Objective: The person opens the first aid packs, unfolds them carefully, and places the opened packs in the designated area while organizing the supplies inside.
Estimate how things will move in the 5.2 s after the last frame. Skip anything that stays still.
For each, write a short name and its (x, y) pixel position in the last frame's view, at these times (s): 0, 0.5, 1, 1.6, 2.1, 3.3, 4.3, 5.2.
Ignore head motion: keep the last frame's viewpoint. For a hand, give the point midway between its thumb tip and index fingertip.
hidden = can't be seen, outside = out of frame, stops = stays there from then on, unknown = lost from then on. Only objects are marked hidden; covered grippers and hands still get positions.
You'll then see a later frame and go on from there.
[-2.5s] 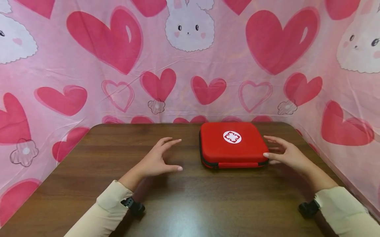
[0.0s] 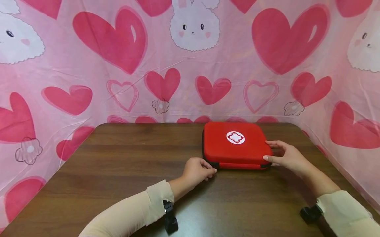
red first aid case: (236, 145) (236, 145) (236, 145) (236, 145) (237, 144) (235, 146) (232, 151) (229, 147)
left hand: (215, 174) (216, 174) (212, 171) (204, 166) (200, 158) (198, 156) (193, 141) (191, 147)
right hand: (267, 151) (267, 150) (267, 150) (267, 151) (267, 151) (265, 146) (264, 146) (263, 138)

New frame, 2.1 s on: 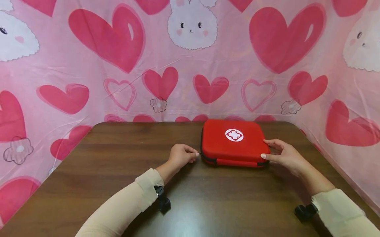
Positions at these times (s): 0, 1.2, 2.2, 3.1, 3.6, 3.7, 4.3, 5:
red first aid case: (235, 143) (233, 145) (230, 149) stops
left hand: (198, 157) (197, 155) (191, 140) (189, 146) (189, 152) (191, 154) (196, 161) (195, 149)
right hand: (264, 149) (263, 144) (261, 145) (260, 136) (260, 142) (259, 144) (252, 143) (251, 144)

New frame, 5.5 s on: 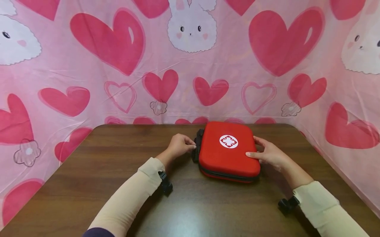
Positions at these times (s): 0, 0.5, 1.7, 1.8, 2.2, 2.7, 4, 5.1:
red first aid case: (228, 150) (227, 151) (228, 156) (229, 154) (230, 153) (227, 154) (227, 157) (220, 153)
left hand: (195, 148) (194, 144) (190, 138) (190, 139) (188, 147) (186, 155) (188, 141) (180, 142)
right hand: (250, 145) (249, 146) (249, 145) (251, 142) (256, 139) (264, 150) (254, 145) (256, 152)

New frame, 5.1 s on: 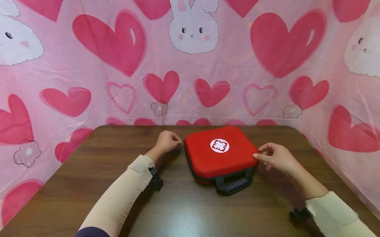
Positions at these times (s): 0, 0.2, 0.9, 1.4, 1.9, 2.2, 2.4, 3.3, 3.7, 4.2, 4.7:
red first aid case: (221, 155) (221, 155) (226, 150) stops
left hand: (181, 143) (181, 146) (189, 161) (195, 171) (196, 175) (192, 166) (193, 165) (198, 154) (216, 159) (233, 170) (232, 168)
right hand: (258, 155) (257, 153) (252, 139) (249, 142) (246, 144) (245, 144) (245, 144) (259, 146) (264, 149) (263, 157) (261, 160)

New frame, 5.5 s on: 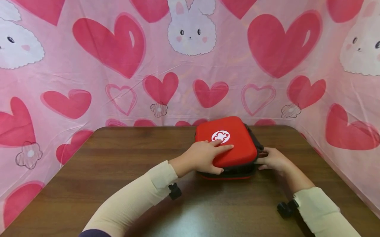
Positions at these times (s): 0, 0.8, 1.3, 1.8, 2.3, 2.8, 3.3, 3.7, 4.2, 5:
red first aid case: (227, 149) (225, 143) (220, 144) (215, 147) (213, 147) (206, 148) (202, 148) (198, 150) (198, 152) (197, 153)
left hand: (229, 160) (216, 151) (205, 146) (193, 143) (187, 143) (168, 139) (151, 138) (143, 148) (140, 157) (141, 161)

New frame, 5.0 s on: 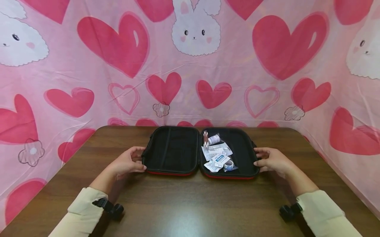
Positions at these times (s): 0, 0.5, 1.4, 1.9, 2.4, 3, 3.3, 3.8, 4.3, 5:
clear pack of brown swab sticks: (206, 139) (206, 139) (206, 139) (206, 139) (206, 139) (206, 139) (203, 138) (198, 138) (193, 134) (169, 135)
left hand: (144, 159) (142, 149) (171, 137) (193, 133) (209, 140) (205, 144) (203, 143) (196, 140) (186, 135) (160, 132)

